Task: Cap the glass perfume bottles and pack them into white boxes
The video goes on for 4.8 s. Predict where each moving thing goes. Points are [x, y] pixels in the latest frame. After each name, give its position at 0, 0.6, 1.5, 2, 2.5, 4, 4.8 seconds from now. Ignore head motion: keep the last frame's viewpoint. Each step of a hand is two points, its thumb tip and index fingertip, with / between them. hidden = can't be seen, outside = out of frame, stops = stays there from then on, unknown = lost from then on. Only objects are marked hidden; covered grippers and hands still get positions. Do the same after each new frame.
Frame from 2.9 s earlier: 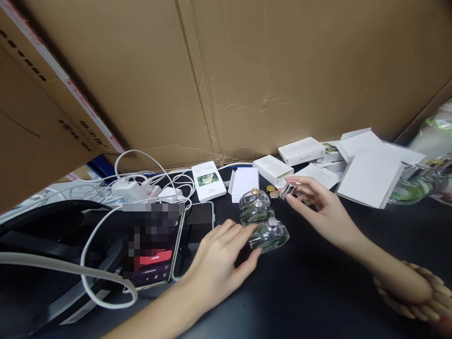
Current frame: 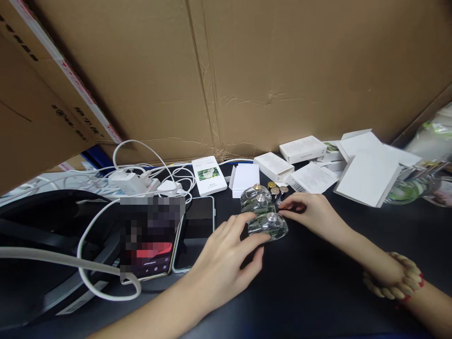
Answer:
clear glass perfume bottle with silver sprayer: [268, 226] [266, 221] [269, 221] [268, 222] [255, 208] stops
clear glass perfume bottle with silver sprayer: hidden hidden hidden hidden [441, 163] [283, 233] [283, 234]
left hand: [257, 245]/[270, 238] [257, 243]/[270, 230] [259, 250]/[271, 235] [258, 249]/[268, 240] [267, 273]/[286, 273] [263, 260]/[277, 249] [262, 256]/[278, 250]
right hand: [279, 212]/[277, 211] [287, 201]/[283, 201] unknown

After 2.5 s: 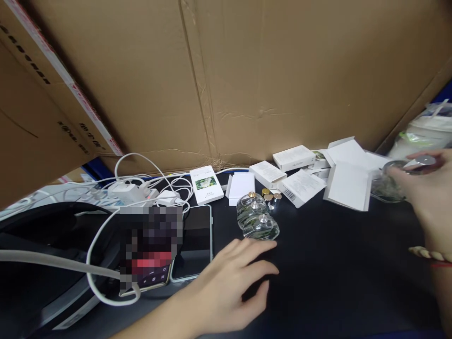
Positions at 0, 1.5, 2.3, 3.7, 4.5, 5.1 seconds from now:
clear glass perfume bottle with silver sprayer: [412, 169] [276, 238] [276, 239] [273, 237] [273, 240] [271, 241]
left hand: [261, 278]/[279, 276] [258, 265]/[271, 254] [257, 261]/[272, 255] [256, 263]/[272, 255] [257, 264]/[271, 257] [259, 265]/[272, 262]
right hand: [389, 166]/[405, 160] [272, 240]/[269, 224] [277, 226]/[270, 217] [275, 226]/[265, 213] [274, 234]/[271, 224] [277, 232]/[269, 221]

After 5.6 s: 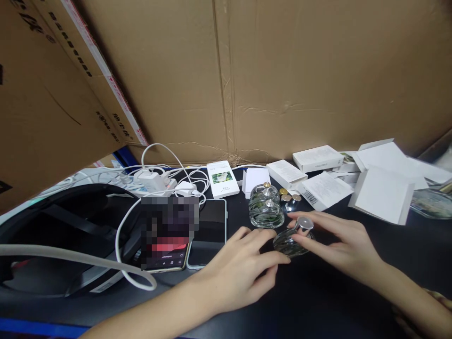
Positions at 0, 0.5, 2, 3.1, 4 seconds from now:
clear glass perfume bottle with silver sprayer: [291, 242] [291, 244] [290, 252] stops
silver perfume cap: [304, 226] [304, 229] [302, 224] [295, 212] [301, 202]
left hand: [275, 265]/[291, 264] [271, 261]/[282, 266] [283, 262]/[286, 242] stops
right hand: [294, 232]/[287, 221] [291, 236]/[292, 221] [297, 234]/[298, 217] [291, 217]/[286, 212] [300, 205]/[297, 199]

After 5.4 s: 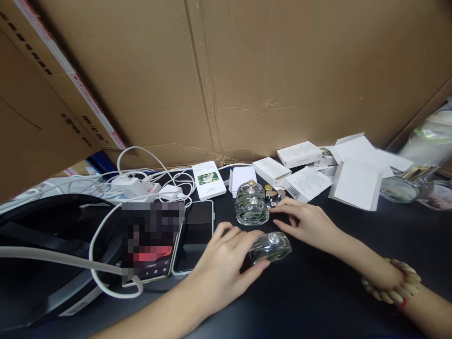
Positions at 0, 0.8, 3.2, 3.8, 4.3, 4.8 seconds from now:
clear glass perfume bottle with gold sprayer: hidden hidden hidden [287, 211] [286, 216] [299, 216]
gold perfume cap: hidden hidden hidden [300, 193] [295, 202] [307, 198]

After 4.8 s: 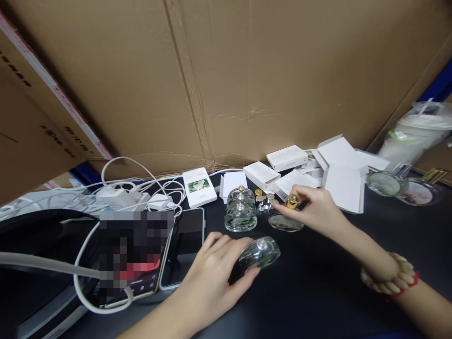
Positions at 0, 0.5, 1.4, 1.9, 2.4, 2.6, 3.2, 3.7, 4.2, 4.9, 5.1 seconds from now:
clear glass perfume bottle with gold sprayer: [285, 219] [297, 202] [293, 203] [291, 200] [284, 199] stops
gold perfume cap: [292, 202] [305, 185] [304, 184] [301, 180] [301, 182] [295, 189] [302, 187] [312, 182] [269, 213] [277, 213] [274, 215]
right hand: [276, 205]/[297, 209] [291, 188]/[296, 191] [287, 186]/[302, 188] [290, 183]/[299, 188] [293, 184]/[291, 178] [287, 191]/[283, 186] [287, 191]/[290, 183] [297, 189]/[292, 186] [260, 221]/[258, 215] [267, 215]/[267, 216] [269, 224]/[266, 214]

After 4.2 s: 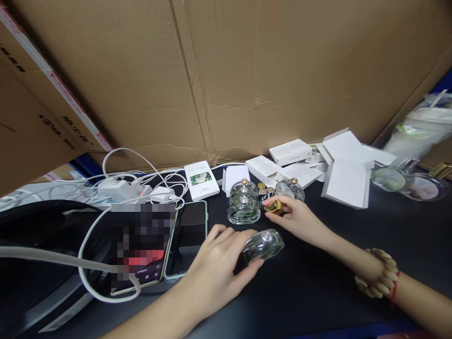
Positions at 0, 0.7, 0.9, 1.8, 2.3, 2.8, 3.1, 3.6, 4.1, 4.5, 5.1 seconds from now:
right hand: [264, 214]/[262, 208] [272, 208]/[271, 210] [273, 217]/[270, 208] [268, 219]/[259, 221] [265, 219]/[258, 215] [266, 216]/[261, 219] [263, 220]/[268, 223] [265, 210]/[259, 211] [265, 219]/[269, 223] [272, 213]/[265, 219] [279, 199]/[273, 199]

